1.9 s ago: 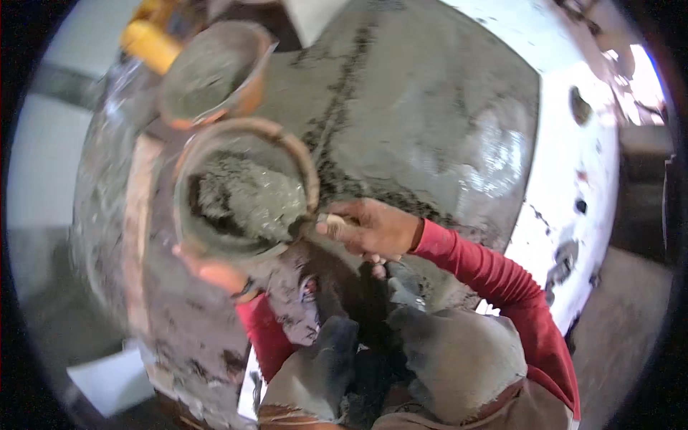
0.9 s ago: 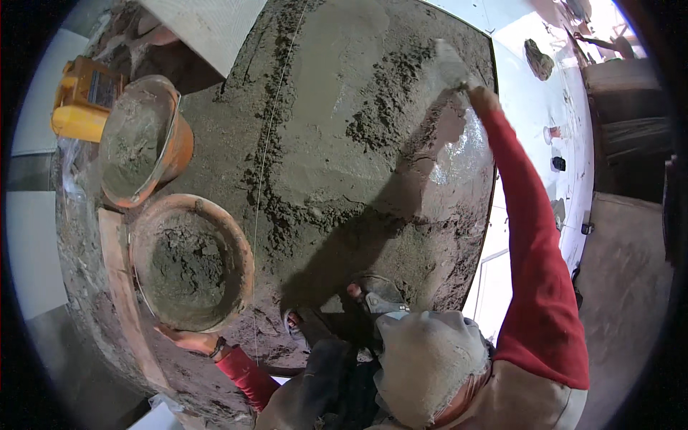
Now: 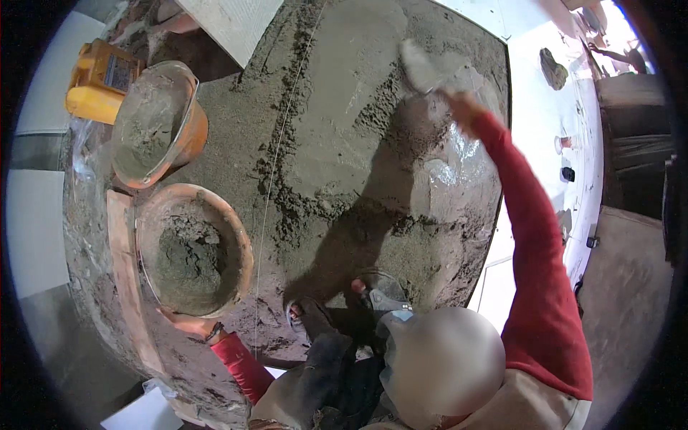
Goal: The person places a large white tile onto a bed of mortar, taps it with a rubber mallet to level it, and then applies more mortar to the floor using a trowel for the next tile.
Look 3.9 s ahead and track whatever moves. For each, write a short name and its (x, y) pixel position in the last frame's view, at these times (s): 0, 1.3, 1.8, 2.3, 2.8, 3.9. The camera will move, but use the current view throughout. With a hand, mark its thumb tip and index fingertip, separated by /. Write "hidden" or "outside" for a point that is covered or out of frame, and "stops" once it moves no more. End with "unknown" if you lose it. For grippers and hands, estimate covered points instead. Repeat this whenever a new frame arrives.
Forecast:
steel trowel with wooden handle: (425, 73) (491, 121) (470, 94) (493, 78) (495, 97) (190, 267)
orange mortar bucket: (195, 252) (188, 250) (188, 251) (185, 254) (191, 253) (181, 263)
left hand: (168, 311)/(156, 308) (160, 308)/(155, 302) (162, 308)/(148, 302) (166, 316)/(153, 301) (168, 308)/(156, 301) (170, 272)/(173, 250)
right hand: (444, 88)/(441, 101) (490, 142)/(487, 145) (477, 114)/(485, 118) (499, 97)/(507, 106) (505, 102)/(505, 125) (221, 286)/(218, 276)

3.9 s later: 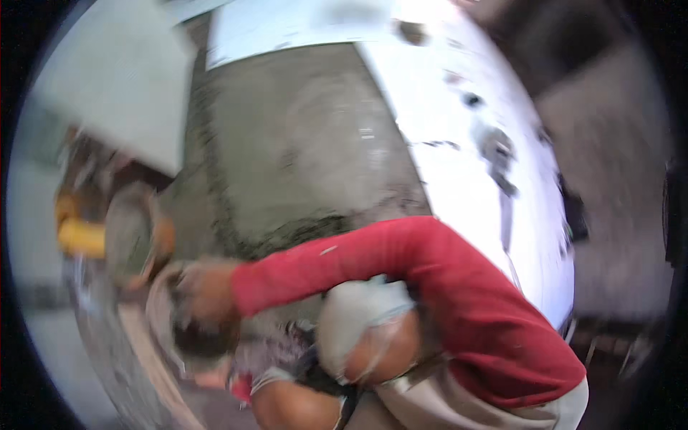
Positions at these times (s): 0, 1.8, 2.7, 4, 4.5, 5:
long white tile strip: hidden (487, 267) (432, 28) (321, 41) (328, 37) (322, 45)
orange mortar bucket: (188, 322) (199, 340) stops
left hand: (183, 334)/(182, 321) (475, 231)/(471, 221) outside (261, 32)/(255, 21) (239, 39)/(238, 33) (238, 48)/(237, 44)
right hand: (212, 311)/(209, 305) (477, 310)/(486, 310) (474, 62)/(477, 58) (396, 24)/(393, 23) unknown

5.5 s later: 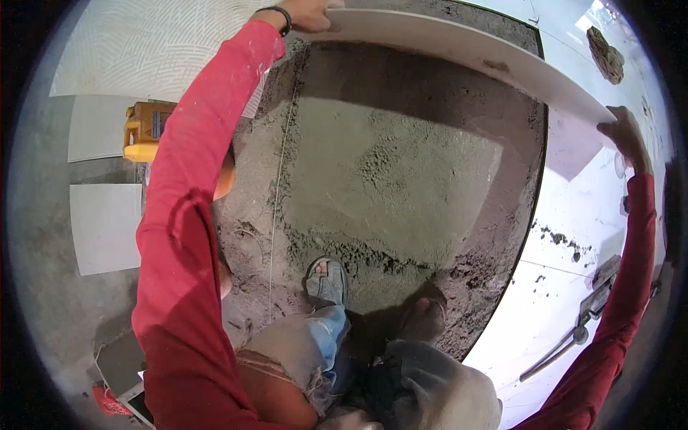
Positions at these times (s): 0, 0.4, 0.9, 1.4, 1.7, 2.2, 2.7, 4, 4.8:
long white tile strip: (473, 52) (457, 136) (473, 101) (479, 40) (492, 58) (487, 168) (504, 144) (481, 125) (489, 28)
left hand: (334, 26)/(332, 15) (296, 119)/(313, 107) (293, 82)/(324, 61) (364, 13)/outside (365, 18)/(378, 8) (342, 139)/(365, 130) (336, 108)/(364, 95) (332, 93)/(362, 69) outside
right hand: (606, 126)/(608, 110) (597, 198)/(596, 185) (608, 167)/(613, 153) (585, 75)/(596, 41) (597, 105)/(608, 86) (592, 222)/(594, 214) (596, 199)/(606, 184) (600, 191)/(610, 177) (600, 76)/(601, 52)

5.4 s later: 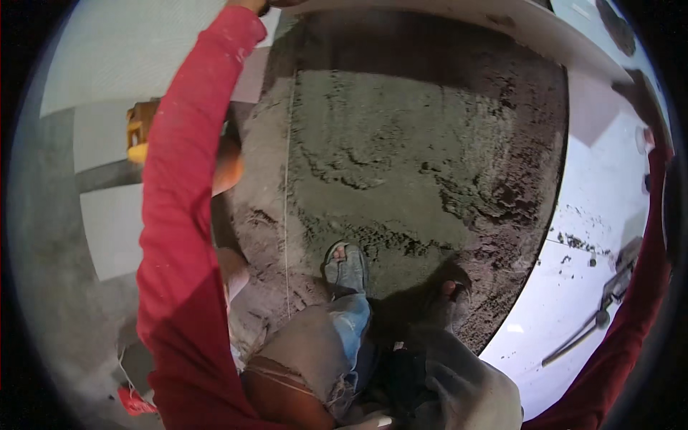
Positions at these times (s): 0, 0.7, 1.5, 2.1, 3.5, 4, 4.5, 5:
long white tile strip: (484, 17) (435, 196) (419, 189) (402, 203) (456, 191) (455, 278) (453, 239) (428, 286)
left hand: outside (286, 188)/(305, 175) (284, 181)/(313, 162) (272, 206)/(297, 185) (271, 187)/(301, 162) (278, 265)/(304, 248) (280, 228)/(310, 210) (283, 271)/(306, 258)
right hand: (608, 79)/(603, 34) (602, 248)/(604, 236) (605, 245)/(603, 226) (597, 259)/(592, 238) (603, 230)/(600, 215) (580, 305)/(577, 291) (600, 289)/(595, 265) (579, 312)/(576, 298)

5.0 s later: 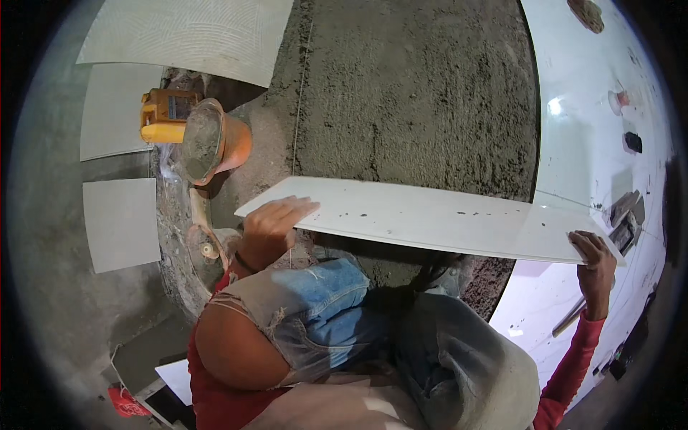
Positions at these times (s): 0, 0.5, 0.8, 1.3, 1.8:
long white tile strip: (430, 218) (418, 163) (462, 163) (596, 220) (522, 369)
left hand: (290, 218)/(313, 201) (253, 202)/(276, 174) (222, 188)/(235, 161) unknown
right hand: (583, 250)/(576, 235) (624, 253)/(623, 226) (619, 254)/(621, 225) (591, 350)/(600, 354) (524, 393)/(509, 400)

